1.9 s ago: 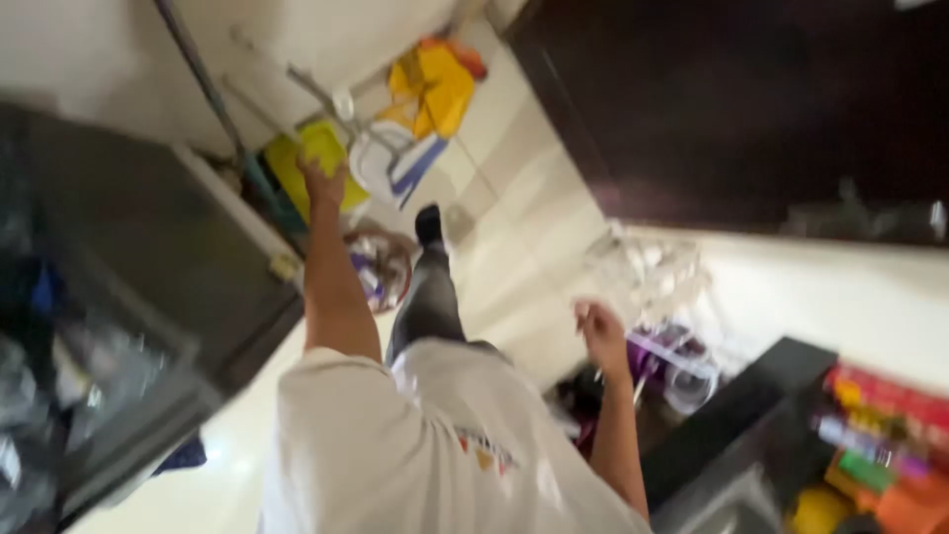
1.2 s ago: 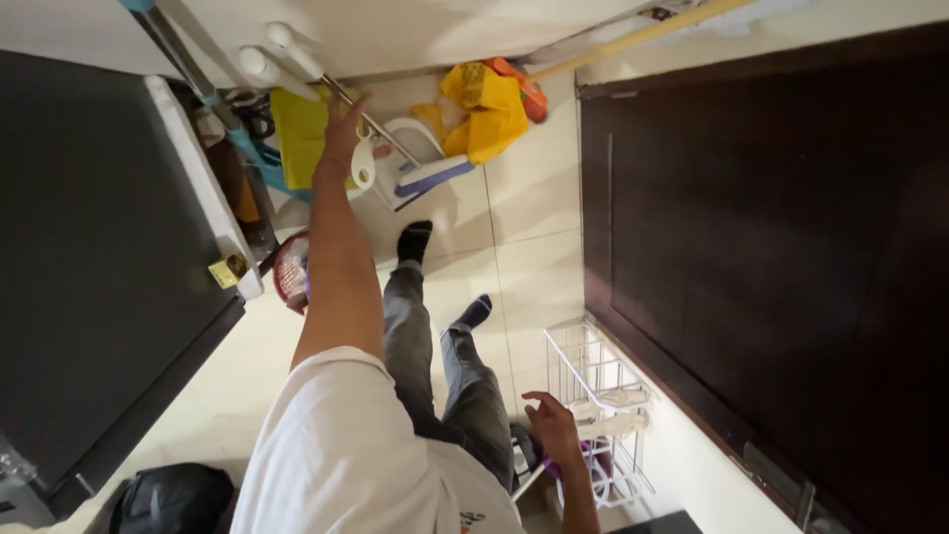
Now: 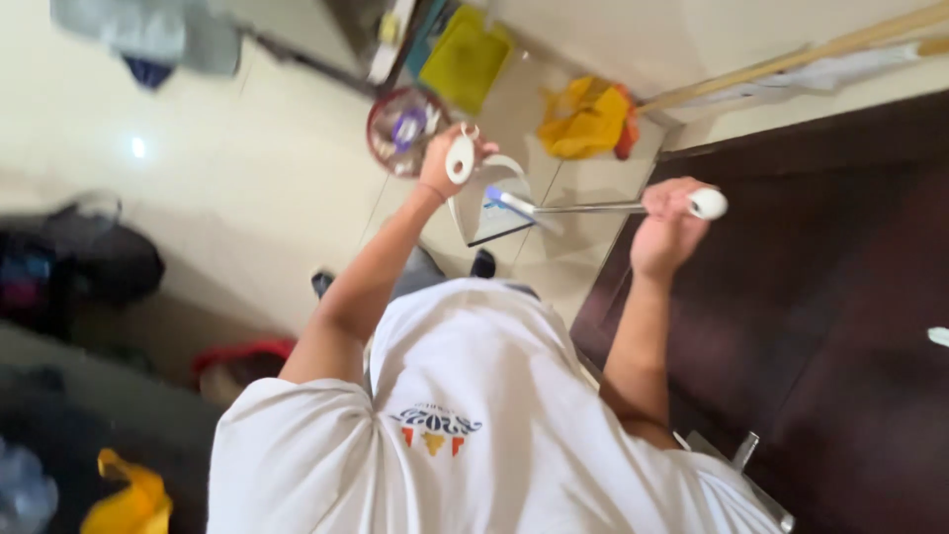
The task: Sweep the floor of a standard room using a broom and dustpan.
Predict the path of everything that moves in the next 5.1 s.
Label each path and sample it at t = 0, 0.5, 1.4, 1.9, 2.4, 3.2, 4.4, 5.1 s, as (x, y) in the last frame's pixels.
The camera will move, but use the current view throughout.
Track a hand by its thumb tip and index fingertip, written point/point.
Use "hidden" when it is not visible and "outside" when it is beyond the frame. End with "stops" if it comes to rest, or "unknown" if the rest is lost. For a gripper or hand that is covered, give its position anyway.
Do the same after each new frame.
broom with blue bristles and metal handle: (578, 208) (400, 222) outside outside outside outside outside outside
white long-handled dustpan: (486, 196) (375, 247) (71, 127) outside outside outside outside outside
left hand: (488, 147)/(480, 145) (206, 238)/(212, 257) outside outside outside outside outside outside
right hand: (673, 199)/(678, 186) (344, 193)/(378, 198) outside outside outside outside outside outside

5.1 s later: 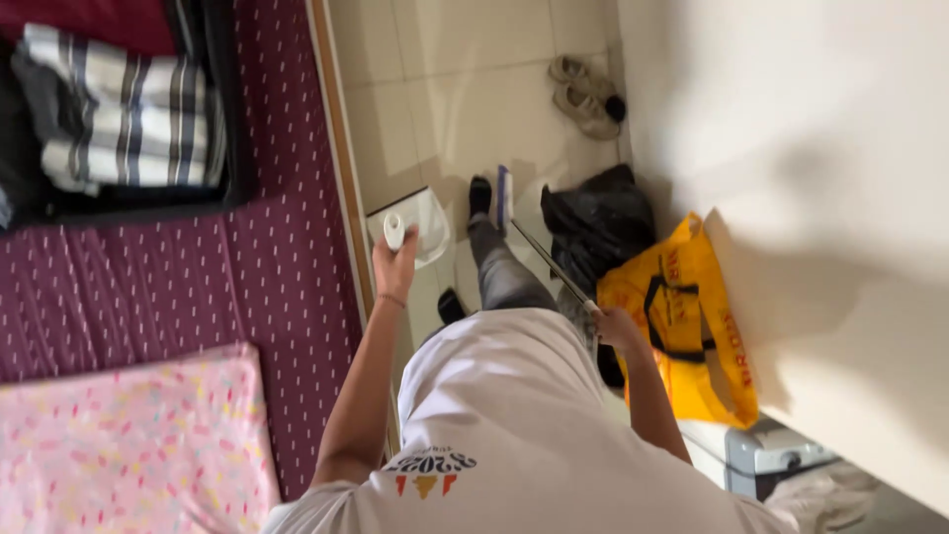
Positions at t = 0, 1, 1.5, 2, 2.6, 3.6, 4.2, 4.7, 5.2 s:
broom with blue bristles and metal handle: (543, 255) outside outside outside outside outside outside outside outside
white long-handled dustpan: (411, 228) outside outside outside outside outside outside outside outside
left hand: (413, 224)/(414, 232) (378, 37)/(377, 39) outside/(413, 3) outside outside (365, 46)/(388, 63) (361, 39)/(382, 53) (354, 35)/(373, 47) (389, 58)/(409, 74)
right hand: (590, 323)/(590, 325) (553, 26)/(567, 21) (511, 44)/(518, 38) outside (535, 7)/outside outside outside outside outside

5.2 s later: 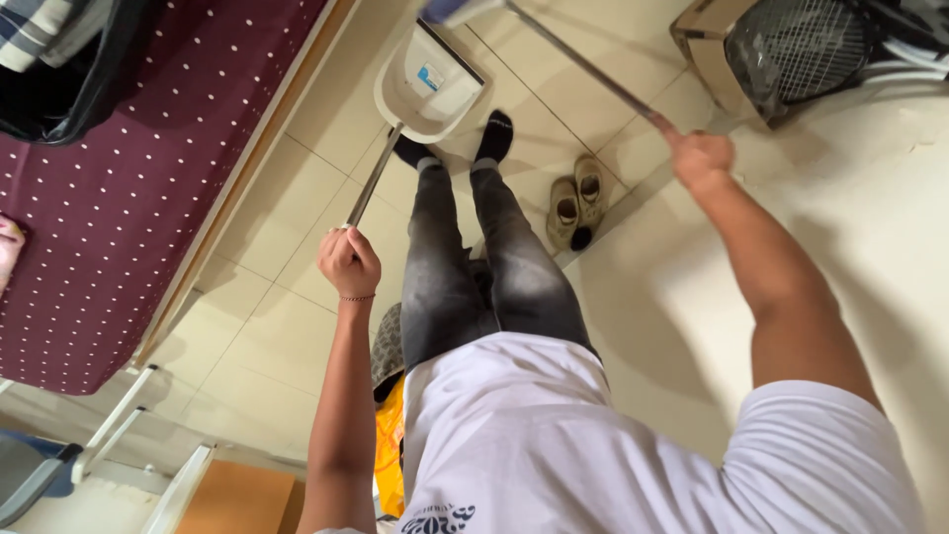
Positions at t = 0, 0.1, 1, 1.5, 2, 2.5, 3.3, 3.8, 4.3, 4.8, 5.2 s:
broom with blue bristles and metal handle: (564, 49) (603, 65) (637, 53) (664, 134) (676, 109) (603, 130) (584, 157) (527, 131) (609, 219) (519, 123) (536, 127)
white long-handled dustpan: (426, 86) (427, 92) (448, 79) (472, 83) (567, 52) outside (629, 10) (620, 5) outside outside outside
left hand: (350, 226)/(357, 253) (345, 224)/(354, 250) (377, 187)/(382, 214) (382, 182)/(386, 210) (458, 74)/(430, 107) (562, 9)/(520, 15) outside outside outside outside outside
right hand: (685, 150)/(656, 112) (724, 175)/(697, 133) (669, 139)/(671, 108) (734, 249)/(733, 225) (660, 189)/(671, 162) (556, 257)/(573, 238) (503, 243)/(536, 221) (473, 276)/(503, 247) (552, 270)/(584, 256) (448, 244)/(481, 215) (495, 275)/(514, 247)

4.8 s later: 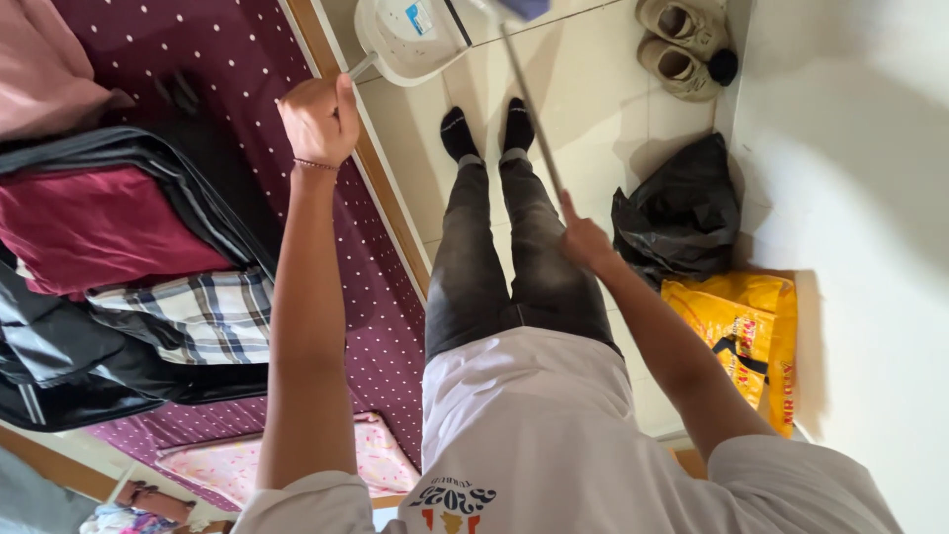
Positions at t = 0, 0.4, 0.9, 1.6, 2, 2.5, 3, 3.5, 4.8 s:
broom with blue bristles and metal handle: (526, 96) (535, 91) (568, 48) (528, 81) (528, 96) (563, 163) (542, 164) (532, 146) (557, 149)
white long-handled dustpan: (411, 33) (405, 48) (395, 131) (412, 206) (438, 204) (474, 207) (477, 243) (460, 270) (477, 383)
left hand: (346, 73)/(335, 113) (358, 139)/(345, 177) (380, 255)/(393, 270) (497, 261)/(488, 275) (511, 246)/(514, 253) (498, 261)/(513, 271) (516, 291)/(528, 295) (507, 353)/(524, 354) (504, 461)/(521, 464)
right hand: (568, 235)/(571, 188) (621, 230)/(617, 190) (617, 144)/(614, 95) (581, 152)/(569, 102) (622, 176)/(596, 129) (741, 191)/(697, 158) (671, 199)/(633, 171) (678, 147)/(645, 109) (721, 120)/(674, 117)

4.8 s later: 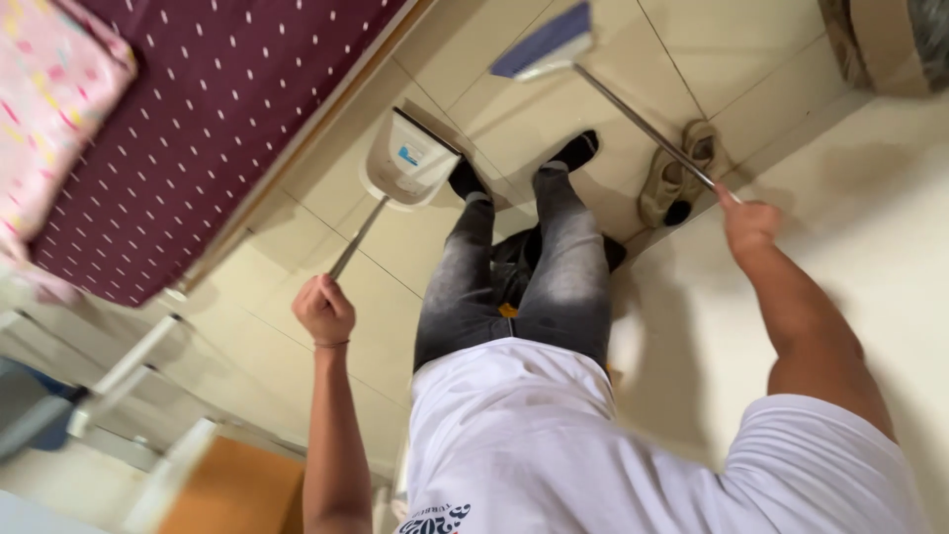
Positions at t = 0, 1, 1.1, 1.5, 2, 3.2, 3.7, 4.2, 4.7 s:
broom with blue bristles and metal handle: (626, 111) (680, 220) (664, 220) (663, 263) (675, 344) (637, 355) (560, 268) (513, 216) (513, 216)
white long-handled dustpan: (408, 160) (854, 65) (871, 47) (874, 130) (737, 256) (674, 327) (544, 178) stops
left hand: (321, 272)/(330, 297) outside/(726, 5) outside (857, 94)/(843, 59) (748, 212)/(751, 220) (642, 330)/(635, 342) (645, 317)/(660, 354) (700, 225)/(723, 231) (731, 124)/(736, 128)
right hand: (739, 211)/(718, 180) (599, 331)/(623, 309) (584, 318)/(605, 297) (601, 306)/(602, 298) (639, 374)/(631, 371) (648, 371)/(636, 380) unknown

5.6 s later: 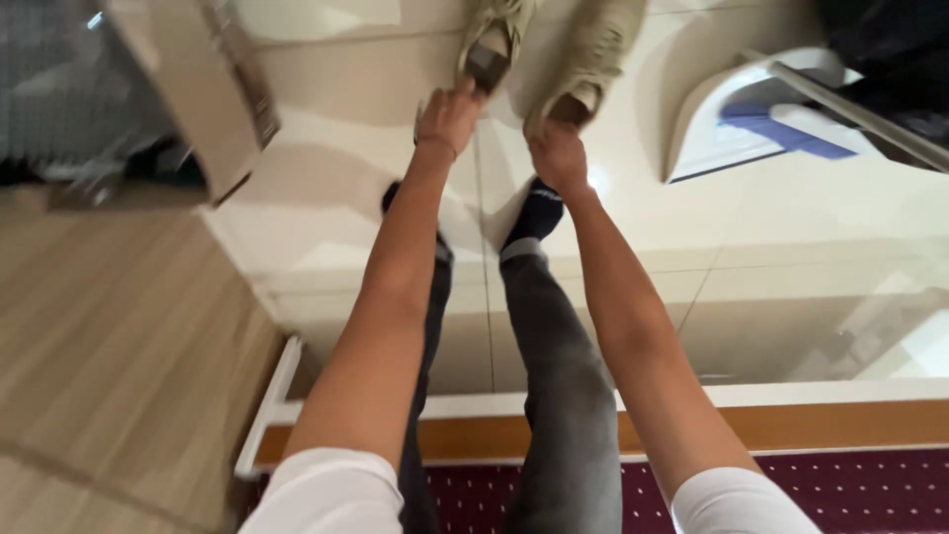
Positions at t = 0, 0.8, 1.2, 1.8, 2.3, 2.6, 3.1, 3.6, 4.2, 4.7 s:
broom with blue bristles and metal handle: (867, 136) (867, 136) (867, 136) (867, 136) (867, 136) (867, 136) (867, 136) (924, 9) (767, 286) (657, 242)
white long-handled dustpan: (741, 122) (741, 122) (741, 122) (741, 122) (741, 122) (741, 122) (741, 122) outside outside outside
beige sneaker: (494, 37) (274, 82) (260, 55) stops
beige sneaker: (590, 67) (331, 64) (333, 35) stops
rolled black socks: hidden hidden hidden (476, 45) outside outside stops
left hand: (464, 109)/(473, 102) (312, 105)/(315, 92) (355, 142)/(343, 90) (363, 161)/(354, 112) (394, 258)/(383, 238) (417, 295)/(399, 271) outside outside outside outside
right hand: (529, 141)/(539, 135) (342, 109)/(344, 83) (530, 39)/outside (472, 77)/(464, 63) (369, 169)/(344, 128) (601, 260)/(611, 251) outside unknown

